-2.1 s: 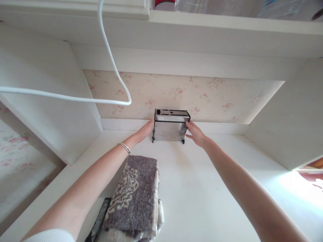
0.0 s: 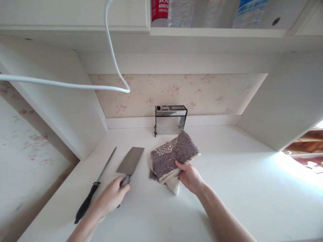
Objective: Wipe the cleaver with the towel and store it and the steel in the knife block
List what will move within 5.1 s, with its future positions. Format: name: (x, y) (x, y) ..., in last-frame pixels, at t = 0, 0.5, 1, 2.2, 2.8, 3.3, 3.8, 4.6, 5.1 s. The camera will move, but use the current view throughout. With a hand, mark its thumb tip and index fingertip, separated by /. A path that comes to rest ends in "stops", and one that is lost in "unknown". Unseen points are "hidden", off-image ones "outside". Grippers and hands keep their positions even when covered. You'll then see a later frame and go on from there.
gray patterned towel: (173, 157) (185, 152) (189, 169) (208, 152) (206, 149) (173, 166) (183, 160) (203, 152) (224, 154)
steel cleaver: (128, 168) (161, 157) (167, 158) (174, 168) (157, 150) (170, 145) (166, 168) (173, 176) (166, 156)
left hand: (129, 185)/(129, 188) (163, 181)/(161, 173) (168, 189)/(170, 176) (157, 186)/(165, 174) (150, 176)/(154, 167) (159, 180)/(164, 186) (157, 177)/(161, 183) (160, 182)/(162, 191) (157, 171)/(158, 176)
right hand: (176, 161)/(174, 153) (179, 168)/(176, 158) (176, 167)/(169, 165) (203, 151)/(200, 149) (212, 152)/(204, 148) (169, 172)/(168, 167) (181, 162)/(182, 155) (200, 151)/(198, 149) (229, 152)/(225, 146)

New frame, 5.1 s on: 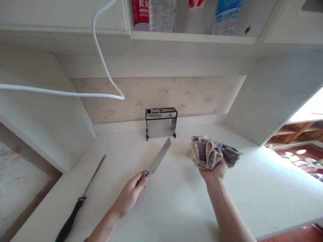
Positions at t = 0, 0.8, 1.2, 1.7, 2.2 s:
gray patterned towel: (213, 153) (204, 153) (203, 154) (199, 154) (188, 158)
steel cleaver: (156, 161) (164, 159) (169, 160) (170, 165) (177, 188)
left hand: (147, 178)/(149, 183) (160, 174)/(159, 171) (170, 176)/(166, 177) (181, 181)/(176, 178) (160, 170)/(161, 175)
right hand: (218, 152)/(214, 146) (209, 152)/(206, 146) (207, 152)/(203, 147) (204, 151)/(198, 150) (198, 157)/(191, 160)

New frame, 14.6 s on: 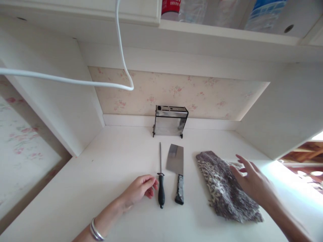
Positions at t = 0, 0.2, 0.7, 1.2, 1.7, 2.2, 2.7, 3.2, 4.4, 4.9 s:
steel cleaver: (177, 168) (177, 168) (178, 168) (189, 129) (199, 93) (192, 96) (194, 95) (185, 104) stops
black-handled honing steel: (161, 175) (161, 175) (161, 175) (161, 175) (161, 175) (161, 175) (161, 175) (161, 175) (159, 172) (164, 106)
left hand: (155, 179)/(158, 186) (156, 179)/(158, 186) (152, 172)/(156, 180) (150, 171)/(154, 179) (151, 173)/(153, 181) (151, 173)/(153, 181) (151, 173)/(153, 181) (152, 174)/(154, 181) (160, 182)/(161, 194) (169, 101)/(166, 101)
right hand: (229, 169)/(232, 157) (203, 185)/(192, 173) (191, 187)/(181, 184) unknown

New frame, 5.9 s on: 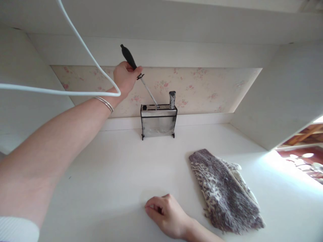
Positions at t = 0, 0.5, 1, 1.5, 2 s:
black-handled honing steel: (146, 77) (156, 79) (158, 101) (159, 101) (158, 103)
right hand: (149, 208)/(146, 213) (149, 211)/(146, 216) (151, 214)/(146, 217) (151, 216)/(146, 219) (176, 132)/(174, 130)

